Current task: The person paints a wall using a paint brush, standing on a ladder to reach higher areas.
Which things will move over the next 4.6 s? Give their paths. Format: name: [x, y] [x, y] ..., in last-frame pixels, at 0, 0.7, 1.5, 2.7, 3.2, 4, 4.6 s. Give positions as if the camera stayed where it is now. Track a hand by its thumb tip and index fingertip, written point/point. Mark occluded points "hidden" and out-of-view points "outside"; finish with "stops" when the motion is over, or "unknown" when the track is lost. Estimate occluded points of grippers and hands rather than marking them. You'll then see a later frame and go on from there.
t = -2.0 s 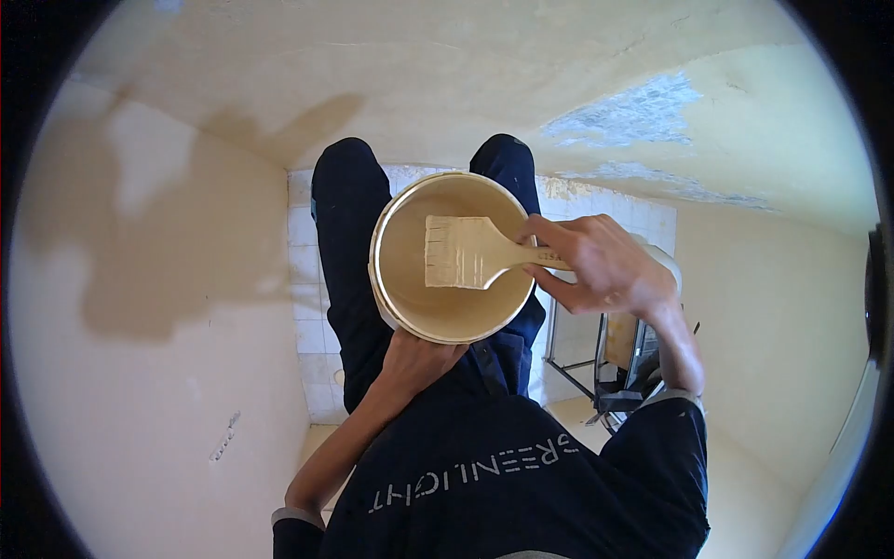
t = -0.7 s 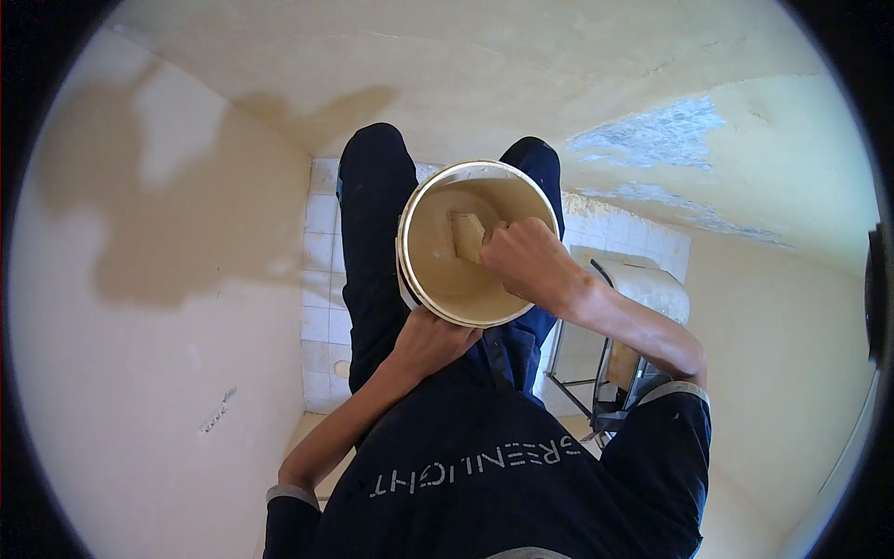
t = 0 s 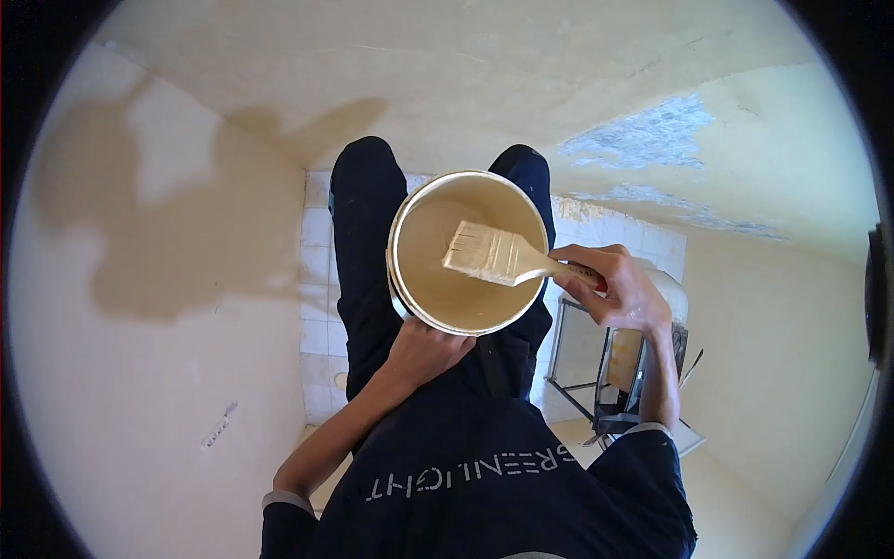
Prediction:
wide paint brush: [517, 260] [522, 247] [514, 262] [513, 250] [766, 60] hidden hidden
left hand: [469, 335]/[467, 320] [470, 334]/[465, 321] [472, 337]/[469, 320] [474, 336]/[475, 314] [480, 344]/[481, 331] unknown
right hand: [561, 282]/[557, 266] [560, 261]/[567, 276] [552, 259]/[576, 301] [548, 258]/[557, 292] [784, 114]/[742, 109] unknown

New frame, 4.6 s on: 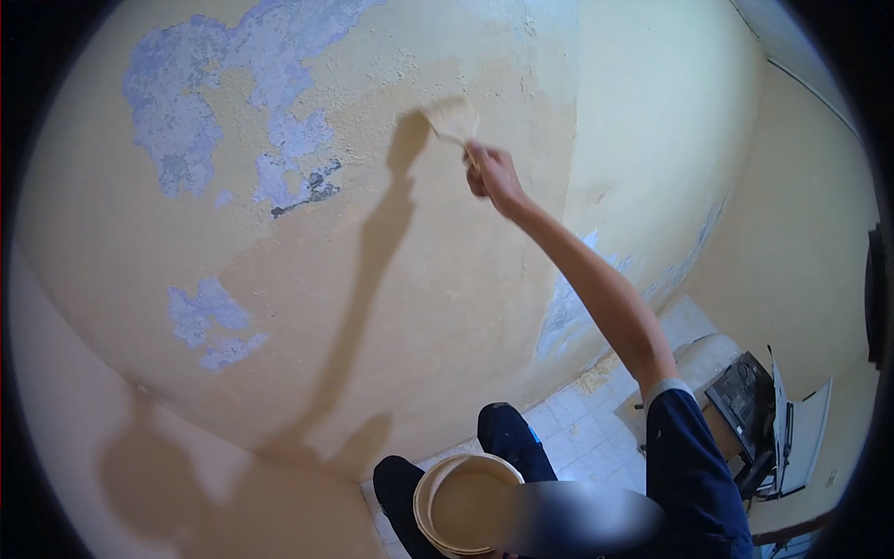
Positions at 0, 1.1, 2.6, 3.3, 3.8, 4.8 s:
wide paint brush: [458, 127] [473, 167] [426, 76] [438, 170] [453, 171] hidden
right hand: [474, 140]/[468, 164] [486, 170]/[490, 194] [440, 88]/[447, 114] [448, 155]/[457, 151] [463, 181]/[466, 209] [490, 48]/[503, 61]

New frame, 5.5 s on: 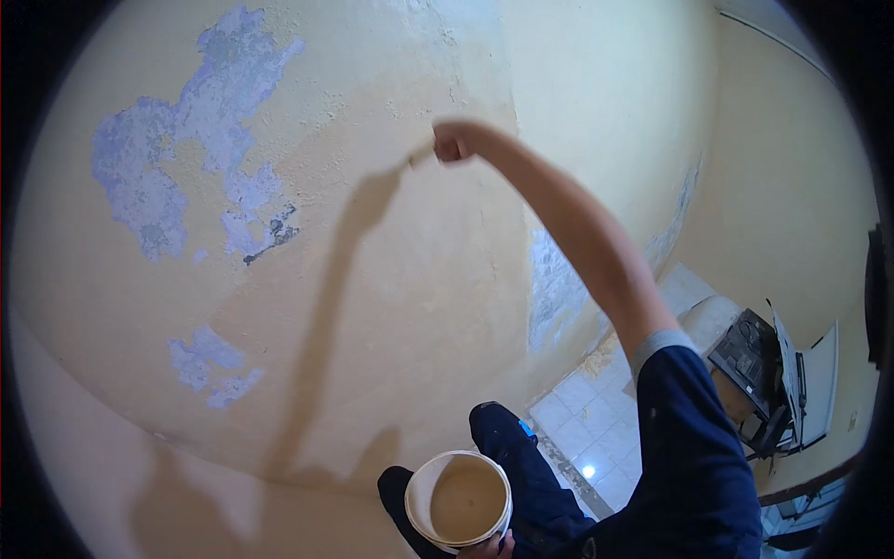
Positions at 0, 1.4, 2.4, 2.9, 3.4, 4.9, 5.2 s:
wide paint brush: [422, 152] [412, 106] [445, 247] [608, 471] [611, 500] [603, 495] [605, 494]
right hand: [426, 144]/[440, 135] [423, 119]/[441, 136] [457, 257]/[481, 267] [608, 491]/[614, 502] [601, 514]/[603, 527] [594, 513]/[596, 524] [597, 512]/[598, 520]

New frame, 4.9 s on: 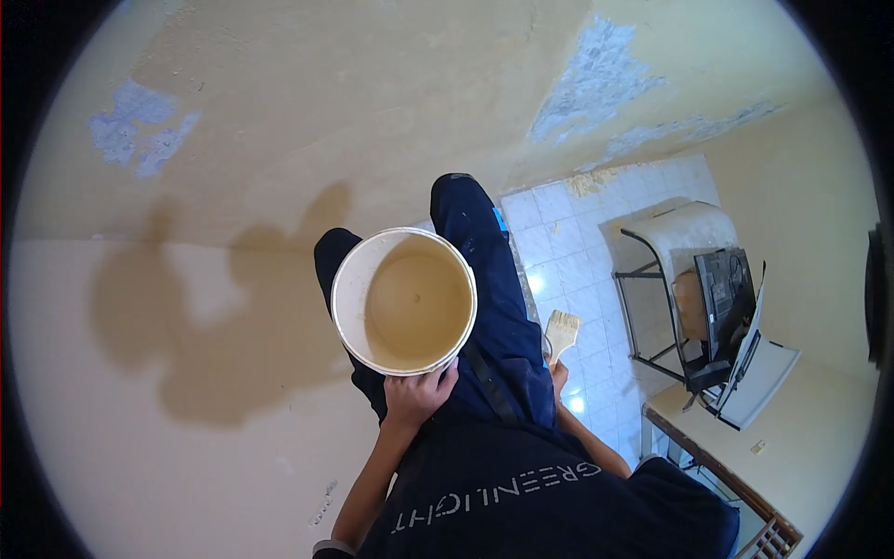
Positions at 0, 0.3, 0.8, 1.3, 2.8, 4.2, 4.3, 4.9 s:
white paint bucket: [404, 302] [405, 301] [416, 302] [424, 303] stops
wide paint brush: [560, 337] [562, 337] [582, 222] [397, 304] [406, 304] [407, 300] [411, 301] [437, 282]
right hand: [545, 353]/[541, 366] [548, 354]/[545, 363] [591, 256]/[559, 265] [444, 305]/[419, 287] [435, 306]/[433, 301] [443, 295]/[432, 280] [447, 295]/[441, 277] [466, 277]/[482, 301]

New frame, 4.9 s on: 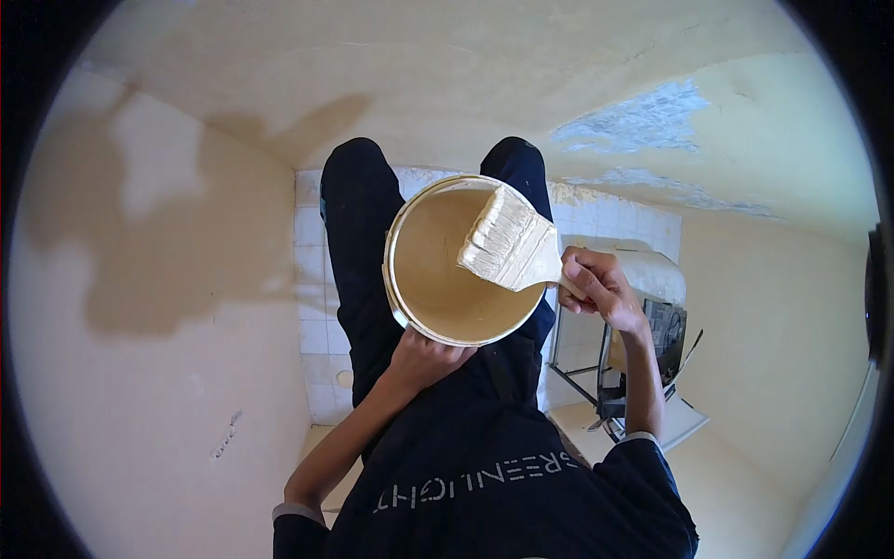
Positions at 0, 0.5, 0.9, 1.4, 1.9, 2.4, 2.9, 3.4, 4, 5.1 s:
wide paint brush: [531, 253] [520, 255] [518, 255] [517, 249] [782, 66] hidden hidden [733, 8] hidden hidden
left hand: [474, 342]/[465, 323] [471, 343]/[465, 327] [470, 340]/[462, 328] [472, 340]/[464, 329] [482, 340]/[483, 330] [477, 337]/[483, 325] [472, 335]/[481, 325] [472, 332]/[481, 322] [473, 335]/[483, 327] [479, 341]/[484, 331]
right hand: [573, 262]/[568, 289] [561, 264]/[560, 282] [561, 265]/[566, 275] [553, 272]/[560, 278] [785, 115]/[753, 116] unknown

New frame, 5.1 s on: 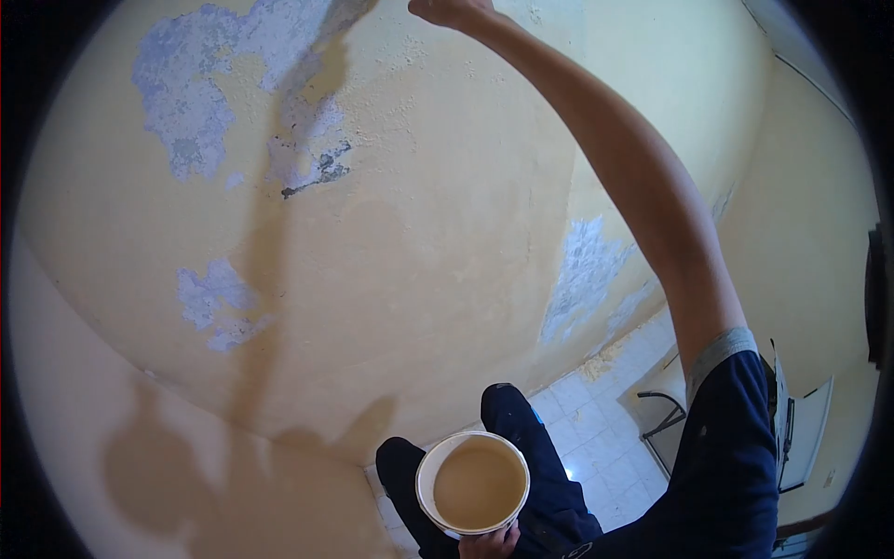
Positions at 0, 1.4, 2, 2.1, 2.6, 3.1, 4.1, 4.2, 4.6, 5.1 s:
wide paint brush: hidden [395, 256] [485, 361] [491, 364] [501, 367] [501, 367] [480, 472] [480, 480] [470, 484] [470, 486]
right hand: outside [411, 286]/[394, 266] [499, 376]/[504, 395] [501, 377]/[506, 396] [510, 375]/[511, 390] [509, 375]/[512, 390] [515, 462]/[497, 449] [513, 473]/[506, 469] [498, 480]/[495, 478] [495, 483]/[496, 484]

